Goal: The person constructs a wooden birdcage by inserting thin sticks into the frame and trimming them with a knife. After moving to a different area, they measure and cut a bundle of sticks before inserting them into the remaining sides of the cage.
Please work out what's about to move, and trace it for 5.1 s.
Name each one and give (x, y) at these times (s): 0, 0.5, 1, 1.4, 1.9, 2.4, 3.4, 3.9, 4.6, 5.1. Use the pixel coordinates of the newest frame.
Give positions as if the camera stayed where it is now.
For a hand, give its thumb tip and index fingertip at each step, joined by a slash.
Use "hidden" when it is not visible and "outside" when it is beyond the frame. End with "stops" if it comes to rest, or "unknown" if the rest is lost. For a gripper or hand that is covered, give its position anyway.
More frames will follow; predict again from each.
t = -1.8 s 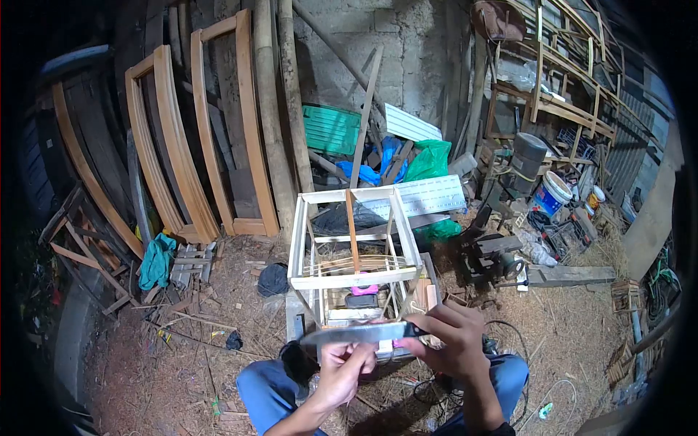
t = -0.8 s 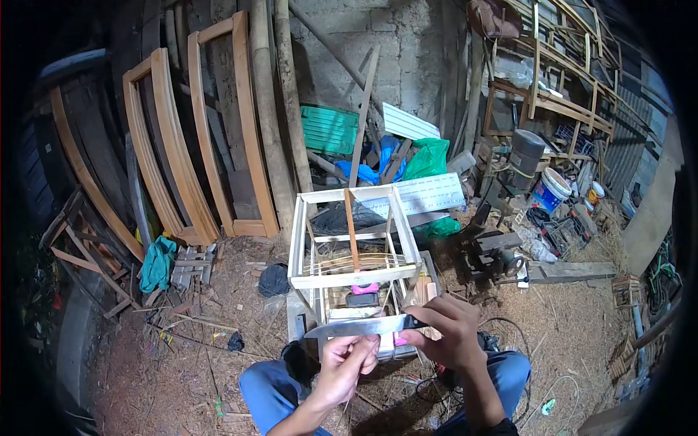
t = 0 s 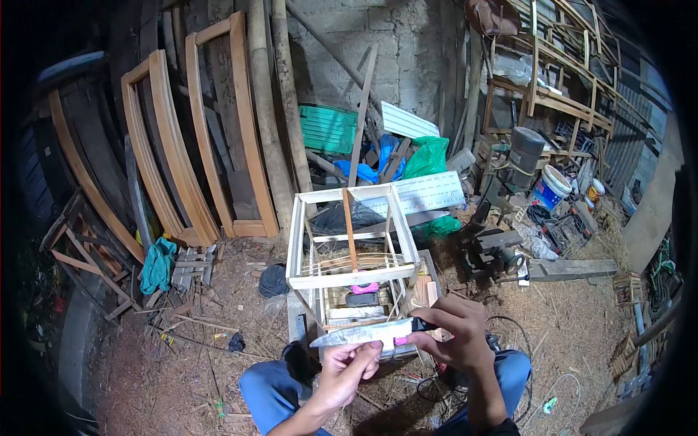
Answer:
black-handled knife: (384, 330) (442, 286) (436, 300) (437, 281) (419, 289) (383, 335) (426, 300) (388, 335) (378, 340) (451, 265)
thin bamboo stick: (363, 360) (374, 333) (379, 333) (368, 352) (373, 340) (374, 339) (376, 340) (376, 345) (375, 344) (371, 337)
left hand: (374, 342)/(384, 345) (370, 340)/(382, 320) (376, 335)/(386, 321) (371, 333)/(381, 320) (369, 336)/(380, 325) (374, 341)/(369, 338) (371, 343)/(382, 331) (374, 346)/(379, 335) (371, 347)/(379, 332) (366, 341)/(379, 324)
right hand: (406, 339)/(419, 313) (453, 299)/(465, 278) (445, 312)/(454, 289) (447, 298)/(459, 278) (438, 302)/(448, 283) (404, 337)/(412, 316) (426, 313)/(443, 291) (407, 339)/(418, 314) (396, 345)/(410, 318) (455, 281)/(472, 264)

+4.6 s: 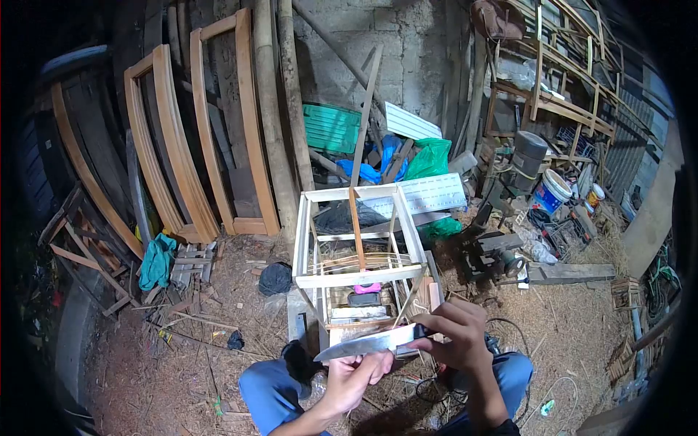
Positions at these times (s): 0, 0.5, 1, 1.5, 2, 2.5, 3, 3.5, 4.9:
black-handled knife: (386, 340) (459, 266) (381, 332) (445, 285) (434, 275) (463, 248) (439, 324) (449, 298) hidden
thin bamboo stick: (384, 343) (379, 336) (379, 343) (363, 339) (376, 337) (368, 331) (409, 335) hidden hidden
left hand: (380, 346)/(387, 332) (375, 341)/(388, 324) (373, 341)/(384, 321) (363, 336)/(371, 313) (370, 342)/(377, 330) (369, 329)/(374, 321) (412, 340)/(411, 337) (421, 325)/(420, 318) (306, 287)/(295, 270)
right hand: (405, 344)/(419, 318) (463, 282)/(479, 265) (403, 336)/(415, 311) (452, 297)/(469, 276) (444, 289)/(464, 270) (474, 269)/(480, 257) (418, 359)/(428, 343) (442, 312)/(443, 315) (402, 244)/(412, 214)

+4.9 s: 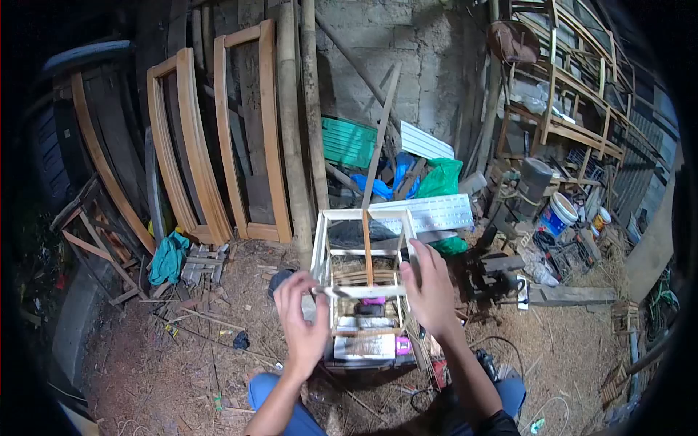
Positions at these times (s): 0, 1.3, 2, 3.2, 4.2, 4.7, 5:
wooden birdcage frame: (365, 269) (54, 284) hidden hidden hidden hidden hidden
right hand: (406, 265)/(417, 240) (37, 236)/(40, 226) unknown

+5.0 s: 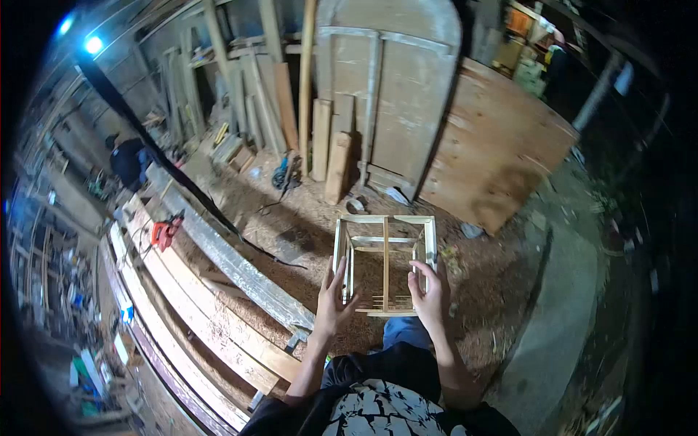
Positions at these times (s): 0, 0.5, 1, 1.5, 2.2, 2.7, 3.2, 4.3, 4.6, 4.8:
wooden birdcage frame: (385, 265) (312, 179) (228, 176) (184, 165) (154, 163) (146, 177) (152, 181) stops
left hand: (359, 289)/(344, 255) (300, 186)/(289, 172) (219, 171)/(210, 169) (173, 165)/(165, 162) (151, 152)/(145, 153) (143, 165)/(137, 167) (147, 169)/(142, 174) (157, 141)/(154, 147) (184, 127)/(183, 132) (213, 130)/(217, 135)
right hand: (411, 270)/(411, 261) (326, 148)/(322, 142) (226, 143)/(222, 142) (179, 133)/(173, 135) (145, 137)/(143, 139) (136, 157)/(134, 161) (141, 161)/(139, 166) (153, 146)/(147, 151) (173, 137)/(169, 140) (191, 145)/(190, 148)

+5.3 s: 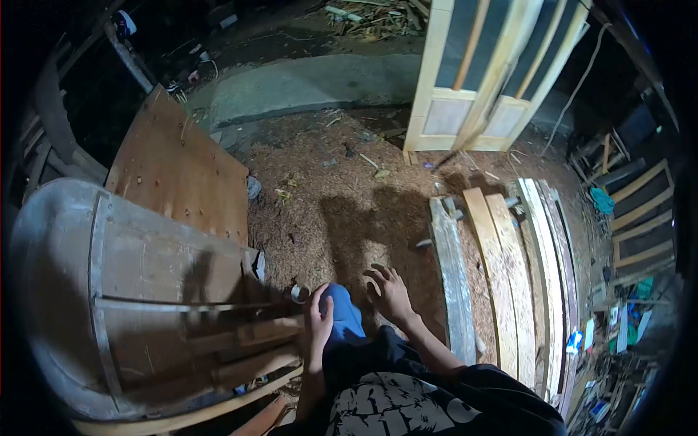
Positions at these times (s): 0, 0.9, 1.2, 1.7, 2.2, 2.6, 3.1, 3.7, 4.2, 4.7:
left hand: (328, 296)/(325, 283) (388, 93)/(391, 94) (436, 92)/(438, 94) (500, 113)/(500, 116) (549, 130)/(548, 133) (581, 155)/(580, 158) (614, 204)/(613, 206) (632, 245)/(631, 247) (644, 279)/(643, 281) (642, 301)/(642, 304)
right hand: (369, 286)/(366, 273) (410, 107)/(416, 106) (451, 104)/(456, 105) (507, 125)/(509, 129) (555, 146)/(556, 150) (581, 173)/(581, 177) (615, 213)/(614, 218) (631, 257)/(630, 262) (644, 294)/(643, 297) (641, 306)/(640, 310)

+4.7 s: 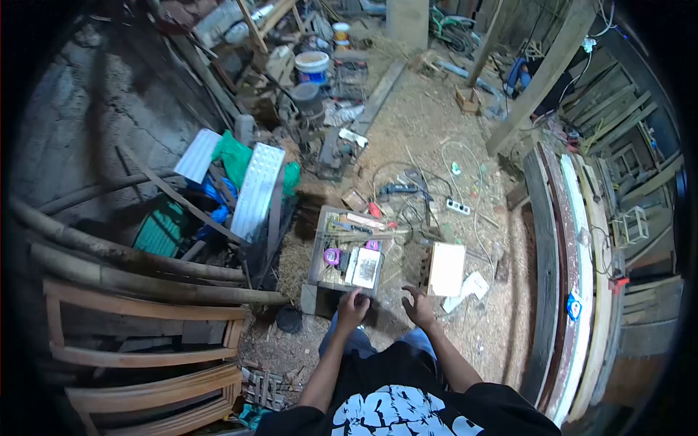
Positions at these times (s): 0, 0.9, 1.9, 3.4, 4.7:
black-handled knife: (358, 228) (344, 219) (390, 212) (393, 207) (393, 205)
bundle of thin sticks: (358, 237) (358, 237) (359, 239) (357, 242) (374, 234)
left hand: (368, 298)/(360, 287) (341, 248)/(340, 241) (372, 240)/(372, 221) (367, 234)/(370, 226) (375, 225)/(375, 219)
right hand: (401, 296)/(402, 284) (359, 230)/(360, 222) (397, 232)/(402, 227) (387, 222)/(401, 218) (385, 221)/(404, 214)

